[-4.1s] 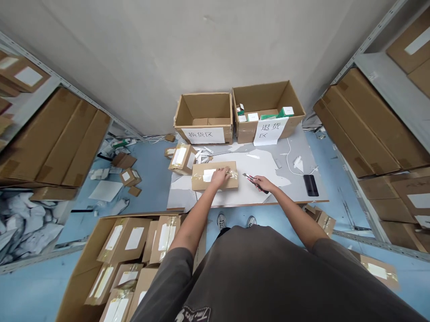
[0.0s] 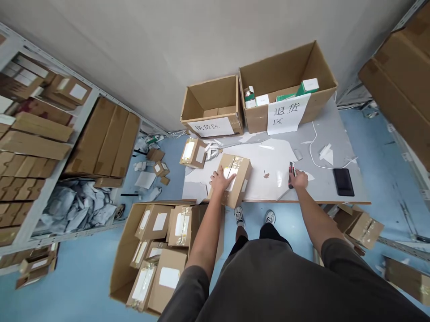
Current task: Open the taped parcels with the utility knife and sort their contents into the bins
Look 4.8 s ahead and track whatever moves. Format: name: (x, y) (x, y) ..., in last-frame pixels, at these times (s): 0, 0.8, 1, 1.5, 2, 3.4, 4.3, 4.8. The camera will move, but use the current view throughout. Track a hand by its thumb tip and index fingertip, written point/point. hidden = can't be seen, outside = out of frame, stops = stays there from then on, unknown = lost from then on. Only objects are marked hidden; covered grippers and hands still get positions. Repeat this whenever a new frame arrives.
left hand: (233, 176)/(219, 167) (227, 181)/(220, 170) (230, 179)/(223, 168) (230, 177)/(224, 166) (229, 178)/(226, 171) (220, 176)/(221, 167) (229, 185)/(220, 167) (227, 188)/(217, 172)
right hand: (290, 169)/(287, 172) (228, 189)/(233, 177) (231, 186)/(235, 174) (234, 185)/(241, 172) (231, 191)/(240, 174) (255, 187)/(260, 179) (244, 182)/(251, 176) (244, 187)/(256, 176)

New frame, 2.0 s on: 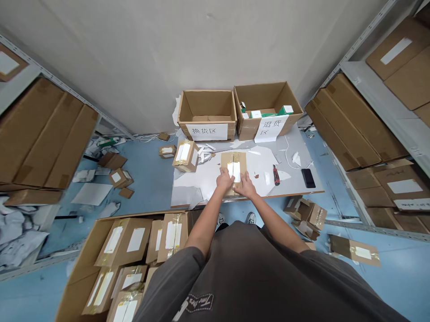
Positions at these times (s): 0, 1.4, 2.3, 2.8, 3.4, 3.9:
taped cardboard parcel: (233, 172) (236, 175) (233, 176) (233, 176) (235, 180) (234, 177)
left hand: (233, 176)/(227, 171) (223, 175)/(222, 167) (231, 184)/(220, 168) (232, 185)/(219, 172) (233, 206)/(222, 183) (231, 203)/(221, 184)
right hand: (233, 189)/(240, 173) (254, 183)/(256, 177) (244, 180)/(248, 175) (246, 183)/(253, 175) (246, 186)/(249, 171) (240, 150)/(239, 151)

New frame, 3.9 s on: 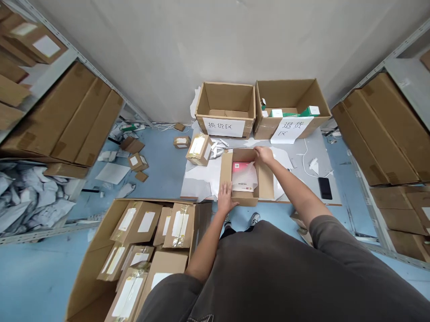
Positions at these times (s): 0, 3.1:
taped cardboard parcel: (245, 177) (226, 169)
pink and white book: (244, 176) (218, 169)
translucent plastic bag: (247, 178) (228, 175)
left hand: (239, 203)/(231, 182) (225, 198)/(218, 186)
right hand: (255, 151)/(253, 151) (219, 173)/(231, 167)

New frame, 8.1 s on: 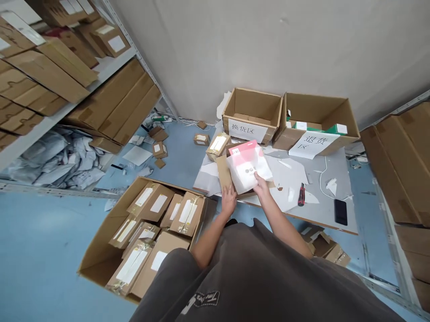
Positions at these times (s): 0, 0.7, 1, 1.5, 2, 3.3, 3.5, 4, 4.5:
taped cardboard parcel: (228, 172) (216, 178) stops
pink and white book: (247, 165) (278, 173) (289, 174) (321, 174) (293, 163) stops
translucent plastic bag: (254, 168) (268, 169) (274, 170) (288, 177) (274, 178) (274, 180) (279, 178) (262, 172) (256, 175)
left hand: (235, 199)/(237, 193) (204, 206)/(206, 201) (225, 191)/(225, 185) (276, 173)/(271, 168) (264, 179)/(259, 176) (259, 191)/(257, 181) (265, 192)/(263, 182) unknown
right hand: (253, 171)/(253, 169) (267, 170)/(267, 169) (273, 173)/(272, 171) (282, 183)/(283, 181) (275, 189)/(278, 189) (281, 188)/(284, 190) (284, 188)/(287, 188) (262, 183)/(261, 180) (250, 186)/(248, 185)

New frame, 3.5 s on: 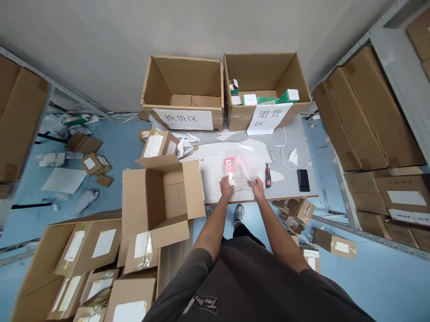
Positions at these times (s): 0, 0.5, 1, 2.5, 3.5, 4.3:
pink and white book: (236, 173) (236, 173) (236, 173) (274, 168) (207, 265) (229, 308)
translucent plastic bag: (241, 171) (219, 171) (217, 176) (223, 182) stops
right hand: (248, 181)/(251, 180) (224, 182)/(222, 179) (213, 188)/(210, 186) (255, 166)/(257, 162) (239, 167)/(243, 157) (241, 171)/(242, 157)

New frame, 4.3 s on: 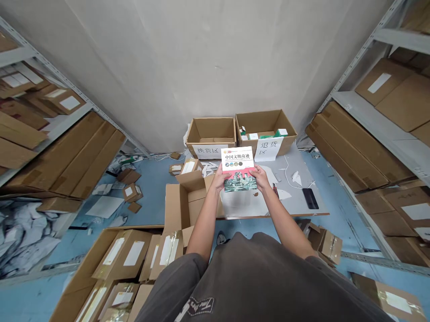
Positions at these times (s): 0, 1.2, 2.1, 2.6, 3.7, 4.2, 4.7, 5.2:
pink and white book: (239, 168) (238, 163) (236, 159) (231, 160) (207, 124) (215, 140) stops
left hand: (232, 174)/(227, 160) (240, 170)/(234, 161) (230, 167)/(221, 157) (228, 169)/(227, 163) (207, 124)/(194, 116) (206, 138)/(196, 128) (224, 179)/(219, 167) (228, 199)/(223, 189)
right hand: (248, 171)/(249, 165) (242, 169)/(242, 160) (244, 167)/(245, 167) (238, 171)/(241, 164) (211, 127)/(214, 118) (219, 136)/(222, 127) (236, 178)/(239, 168) (238, 203)/(239, 195)

